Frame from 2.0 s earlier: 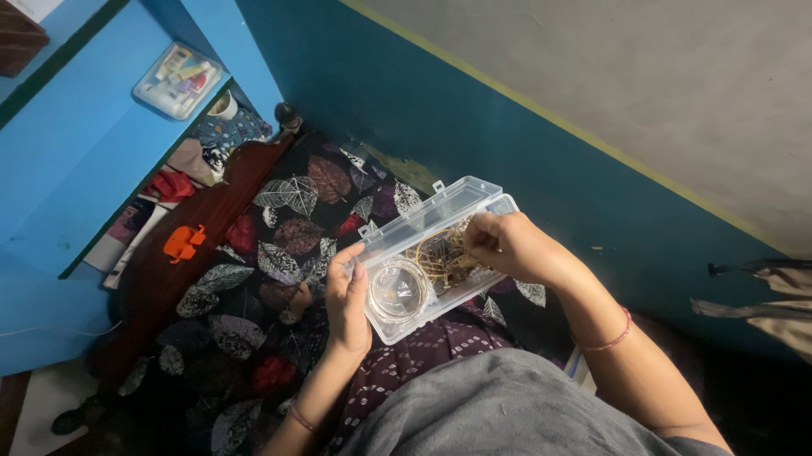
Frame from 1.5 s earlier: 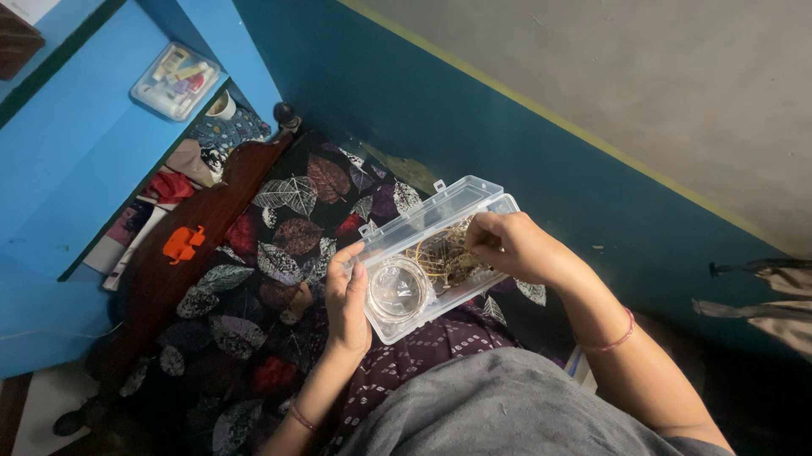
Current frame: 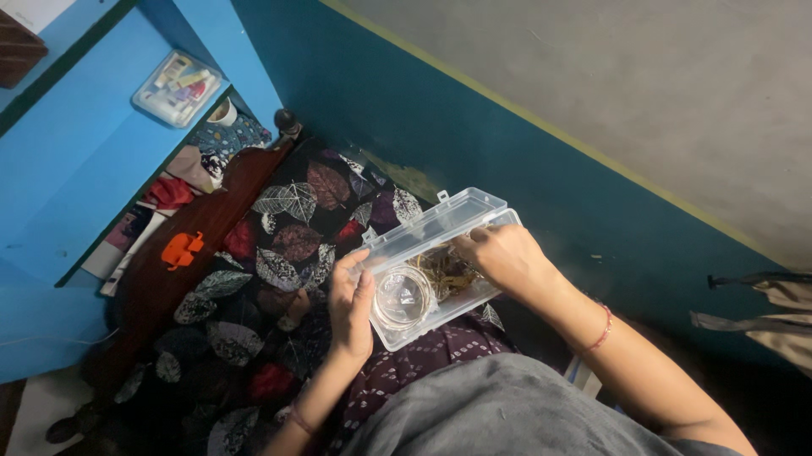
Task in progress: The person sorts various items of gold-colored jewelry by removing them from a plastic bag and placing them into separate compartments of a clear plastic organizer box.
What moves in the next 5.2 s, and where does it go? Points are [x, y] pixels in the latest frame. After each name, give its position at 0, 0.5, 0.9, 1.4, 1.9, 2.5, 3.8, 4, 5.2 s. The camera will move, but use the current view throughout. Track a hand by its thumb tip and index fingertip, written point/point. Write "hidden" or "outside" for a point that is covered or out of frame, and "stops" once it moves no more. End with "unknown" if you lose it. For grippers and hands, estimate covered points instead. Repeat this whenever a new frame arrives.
diamond-shaped sparkly pendant: hidden [519, 243] [510, 237] [495, 247] [482, 255] [476, 256] [452, 277] [449, 278] hidden
gold necklace with green stones and red tassel: hidden [474, 247] [469, 247] [457, 245] [454, 244] [460, 240] [464, 245] stops
right hand: [478, 250]/[452, 227] [501, 235]/[503, 236] [522, 234]/[520, 217] [520, 268]/[495, 217] [491, 286]/[477, 232] [490, 271]/[472, 235] [455, 307]/[442, 260] [455, 307]/[441, 262] [446, 323]/[428, 285]

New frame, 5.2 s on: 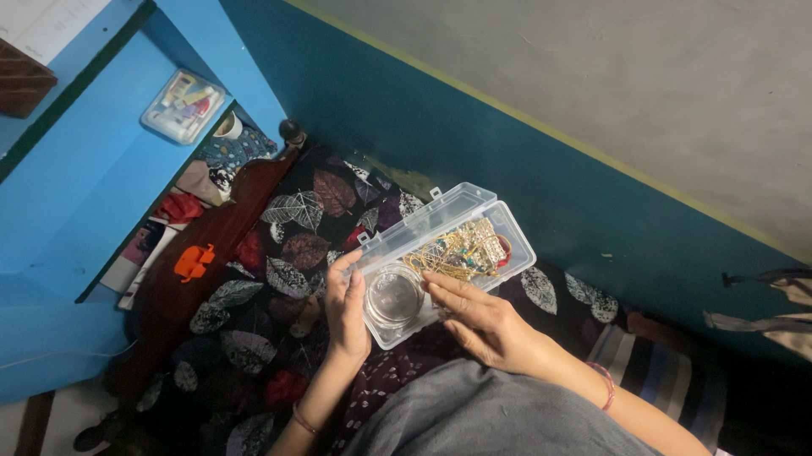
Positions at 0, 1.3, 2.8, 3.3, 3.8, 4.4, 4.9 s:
clear plastic jewelry box with hinged lid: [438, 266] [436, 266] [443, 269] [447, 271] [454, 273] stops
diamond-shaped sparkly pendant: hidden [510, 256] [493, 269] [494, 271] hidden hidden hidden
gold necklace with green stones and red tassel: [469, 250] [469, 249] [475, 248] [478, 251] [484, 254] [479, 261] [486, 263]
left hand: [356, 275]/[360, 253] [355, 274]/[359, 253] [358, 276]/[363, 255] [364, 280]/[368, 258] [371, 284]/[373, 260] [375, 285]/[376, 259] [380, 285]/[379, 259]
right hand: [448, 326]/[428, 288] [519, 279]/[516, 229] [515, 285]/[510, 265] [511, 277]/[502, 261] [470, 302]/[467, 286] [491, 262]/[485, 241] [476, 268]/[476, 249]

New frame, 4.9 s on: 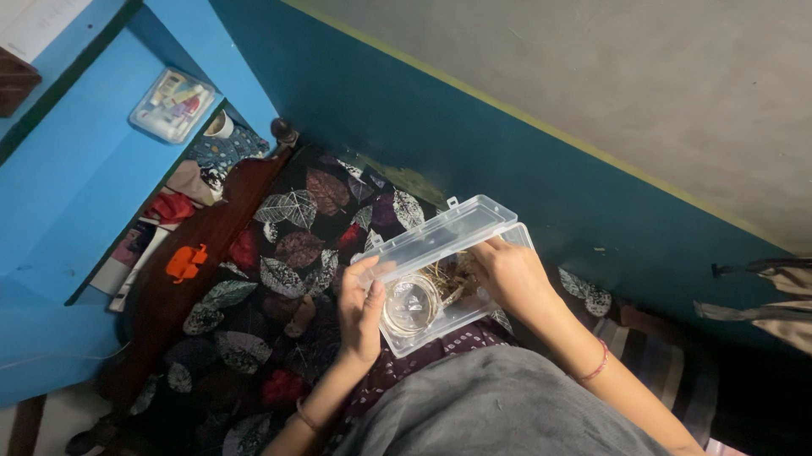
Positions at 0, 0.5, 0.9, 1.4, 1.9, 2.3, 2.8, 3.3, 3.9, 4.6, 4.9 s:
gold necklace with green stones and red tassel: [481, 259] [489, 260] [495, 262] [485, 261] [480, 260] [474, 258] [478, 256] [497, 244] [509, 235] [476, 245] [469, 244]
right hand: [471, 264]/[471, 246] [505, 257]/[502, 242] [542, 239]/[546, 224] [500, 248]/[494, 237] [497, 266]/[501, 241] [500, 258]/[496, 237] [502, 250]/[505, 243] [538, 237]/[538, 221] [557, 224]/[562, 208] [496, 247]/[499, 239] [474, 272]/[467, 258]

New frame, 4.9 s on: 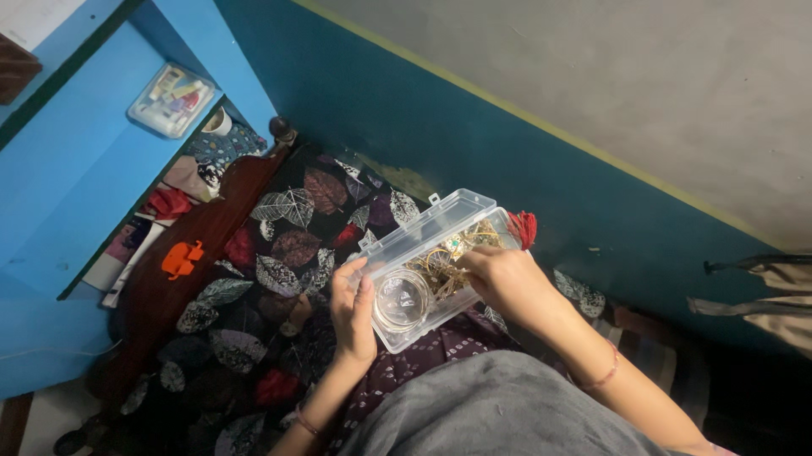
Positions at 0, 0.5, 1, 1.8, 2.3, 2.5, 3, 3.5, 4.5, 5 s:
clear plastic jewelry box with hinged lid: [439, 271] [442, 269] [444, 271] [443, 270] [443, 270] [443, 269] [442, 269] [442, 269] [419, 265] [419, 266]
gold necklace with green stones and red tassel: [469, 243] [467, 246] [469, 246] [461, 249] [461, 246] [468, 240] [466, 241] [462, 242] [451, 238] [452, 244]
gold pendant with thin dark chain: hidden hidden hidden hidden [473, 254] [463, 262] [462, 267] [464, 270] [482, 234] [545, 205]
left hand: [366, 280]/[365, 260] [366, 281]/[364, 259] [365, 280]/[366, 259] [365, 279]/[364, 259] [364, 279]/[364, 259] [364, 279]/[364, 259] [364, 279]/[364, 258] [364, 278]/[365, 260] [342, 280]/[342, 261] [337, 281]/[340, 263]
right hand: [474, 271]/[467, 257] [473, 276]/[476, 268] [486, 276]/[488, 267] [474, 263]/[472, 260] [483, 250]/[472, 245] [483, 263]/[466, 258] [462, 276]/[471, 265] [466, 277]/[469, 257] [479, 244]/[482, 236] [534, 219]/[546, 207]

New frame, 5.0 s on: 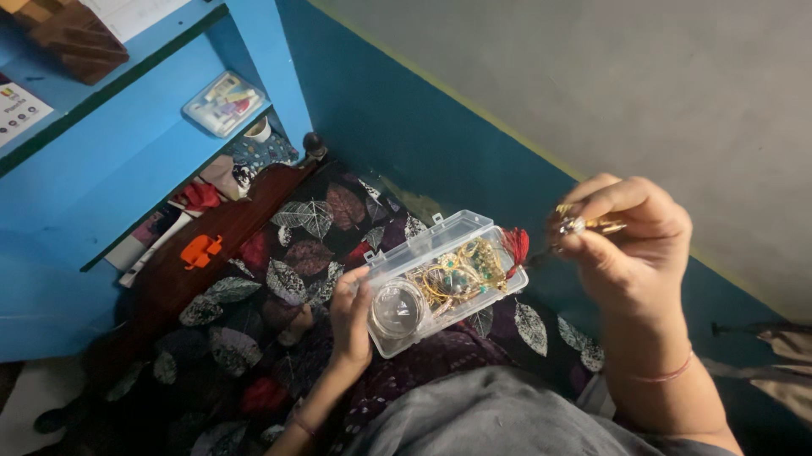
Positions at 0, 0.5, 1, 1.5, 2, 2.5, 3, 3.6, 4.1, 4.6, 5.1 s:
clear plastic jewelry box with hinged lid: [440, 282] [435, 284] [436, 280] [413, 272] [349, 271] [302, 281] [287, 290] [226, 254] [210, 252] [215, 247] [219, 246]
gold necklace with green stones and red tassel: [475, 266] [473, 264] [464, 262] [441, 255] [376, 244] [327, 250] [327, 272] [262, 252] [241, 250] [246, 241] [248, 239]
gold pendant with thin dark chain: [576, 225] [488, 232] [590, 211] [605, 222] [500, 243] [456, 228] [380, 222] [253, 220] [238, 231] [254, 216] [241, 240]
left hand: [363, 286]/[366, 271] [356, 288]/[361, 274] [356, 285]/[358, 270] [331, 285]/[334, 269] [264, 300]/[268, 283] [205, 330]/[211, 306] [177, 300]/[190, 277] [111, 240]/[139, 223] [111, 226]/[139, 214] [118, 226]/[144, 212] [124, 228]/[147, 216]
right hand: [565, 236]/[576, 228] [480, 248]/[480, 240] [579, 224]/[587, 222] [610, 231]/[617, 224] [514, 248]/[514, 242] [468, 229]/[467, 228] [395, 220]/[391, 220] [268, 217]/[251, 210] [240, 243]/[225, 230] [251, 227]/[250, 218] [249, 244]/[238, 222]

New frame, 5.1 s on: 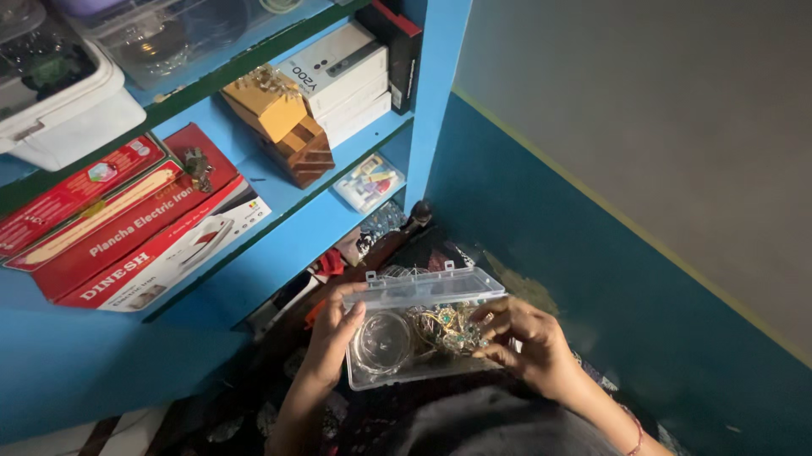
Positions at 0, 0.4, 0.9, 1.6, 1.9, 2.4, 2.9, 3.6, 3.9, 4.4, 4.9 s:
gold pendant with thin dark chain: [483, 342] [473, 343] [476, 342] [488, 317] [478, 326] [469, 335] hidden hidden hidden hidden hidden
left hand: [362, 306]/[365, 290] [362, 309]/[366, 291] [361, 310]/[366, 293] [358, 313]/[362, 295] [359, 314]/[363, 295] [359, 314]/[364, 295] [359, 314]/[364, 297] [358, 318]/[364, 300] stops
right hand: [486, 345]/[486, 327] [474, 350]/[469, 337] [470, 353]/[466, 338] [484, 327]/[479, 327] [480, 329]/[471, 329] [471, 339]/[466, 335] [454, 335]/[456, 329] [455, 357]/[434, 324] [450, 368]/[429, 342] [450, 371]/[427, 332] [447, 369]/[430, 348]

